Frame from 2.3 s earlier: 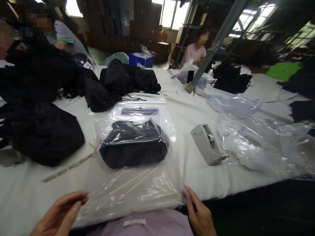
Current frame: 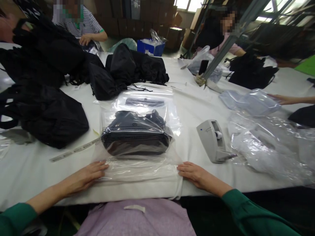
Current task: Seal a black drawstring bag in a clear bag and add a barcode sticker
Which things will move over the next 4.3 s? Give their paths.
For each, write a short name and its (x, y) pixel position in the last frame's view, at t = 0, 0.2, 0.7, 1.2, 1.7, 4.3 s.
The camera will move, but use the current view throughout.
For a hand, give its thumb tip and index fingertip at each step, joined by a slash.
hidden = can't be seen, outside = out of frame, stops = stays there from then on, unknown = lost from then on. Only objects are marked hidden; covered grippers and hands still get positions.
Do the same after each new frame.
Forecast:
left hand: (95, 176)/(106, 174) (93, 165)/(99, 162) (100, 129)/(102, 135) (103, 142)/(95, 133) (135, 137)/(132, 139) (132, 136)/(132, 135)
right hand: (185, 176)/(176, 175) (184, 169)/(180, 170) (183, 135)/(179, 138) (178, 133)/(174, 136) (185, 131)/(181, 134) (238, 175)/(233, 178)

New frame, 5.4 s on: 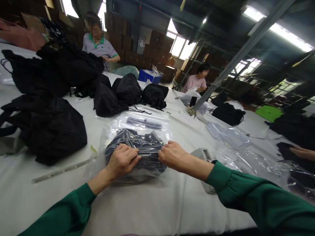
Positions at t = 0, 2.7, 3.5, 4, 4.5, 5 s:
right hand: (160, 156)/(164, 158) (229, 186)/(226, 188) unknown

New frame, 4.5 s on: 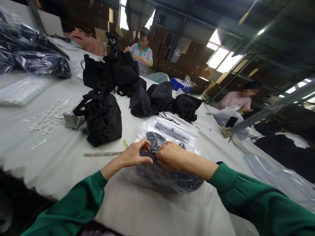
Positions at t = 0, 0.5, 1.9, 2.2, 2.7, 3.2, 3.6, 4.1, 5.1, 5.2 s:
black drawstring bag in clear plastic bag: (165, 165) (166, 163) (169, 162) (172, 165) (213, 189) (178, 208) (180, 202) (173, 189) (174, 200) (174, 200)
strip of barcode stickers with yellow backing: (104, 154) (104, 154) (104, 154) (104, 154) (104, 154) (104, 154) (104, 154) (104, 154) (158, 157) (162, 172)
left hand: (153, 161)/(152, 148) (155, 159)/(152, 152) (125, 179)/(122, 174) (144, 170)/(143, 166) outside/(248, 180) (178, 222)/outside (172, 198)/(183, 180) (171, 205)/(178, 185) (173, 155)/(167, 156) (178, 162)/(173, 153)
right hand: (159, 159)/(164, 161) (163, 158)/(163, 161) (178, 164)/(180, 149) (181, 168)/(182, 153) (216, 200)/(196, 184) outside (198, 201)/(189, 183) (197, 183)/(189, 170) (180, 158)/(181, 140) (181, 158)/(181, 144)

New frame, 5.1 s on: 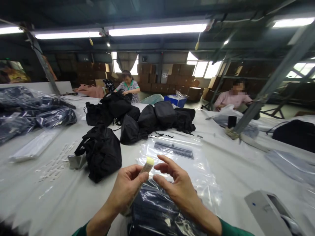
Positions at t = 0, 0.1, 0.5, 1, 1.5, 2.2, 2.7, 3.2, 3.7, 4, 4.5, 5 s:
black drawstring bag in clear plastic bag: (160, 210) (160, 210) (160, 210) (160, 210) (160, 210) (160, 210) (160, 210) (160, 210) (160, 210) (173, 208) (172, 202) (169, 202)
strip of barcode stickers with yellow backing: (140, 178) (143, 192) (140, 215) (152, 182) (154, 190) (149, 192) (147, 183) (142, 186) (132, 177) (128, 174) stops
white barcode sticker: hidden hidden hidden hidden hidden (158, 190) (161, 187) (160, 187) (181, 181) (184, 193) (172, 195) (171, 199)
left hand: (150, 173)/(149, 175) (155, 179)/(153, 171) (159, 193)/(163, 173) (157, 183)/(160, 188) (160, 196)/(146, 199) (150, 185)/(141, 196) (150, 185)/(138, 192) (144, 175)/(139, 184) (140, 171)/(142, 161) (171, 226)/(181, 212) (170, 230)/(178, 215) (168, 231)/(176, 214)
right hand: (156, 174)/(157, 156) (156, 174)/(155, 160) (160, 186)/(159, 172) (161, 183)/(158, 173) (162, 191)/(161, 193) (167, 183)/(164, 188) (166, 183)/(164, 188) (169, 182)/(168, 188) (186, 182)/(184, 181) (188, 193)/(187, 194) (175, 191)/(179, 196) (173, 196)/(176, 199)

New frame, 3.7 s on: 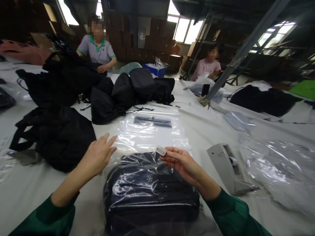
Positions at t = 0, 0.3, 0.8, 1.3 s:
black drawstring bag in clear plastic bag: (152, 195) (152, 187) (151, 180) (150, 181)
white barcode sticker: (161, 151) (164, 160) (153, 164) (152, 167)
left hand: (117, 149)/(119, 139) (151, 193)/(161, 177) (151, 196)/(158, 180) (149, 197)/(157, 179)
right hand: (166, 152)/(164, 150) (168, 159)/(167, 159) (155, 160)/(159, 164) (154, 164)/(157, 166)

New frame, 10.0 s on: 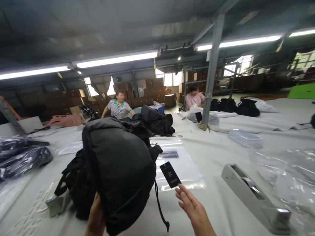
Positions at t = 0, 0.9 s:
black drawstring bag with hang tag: (121, 172) (162, 221)
left hand: (108, 184)/(114, 181) outside/(153, 204)
right hand: (183, 190)/(177, 183) (213, 223)/(204, 196)

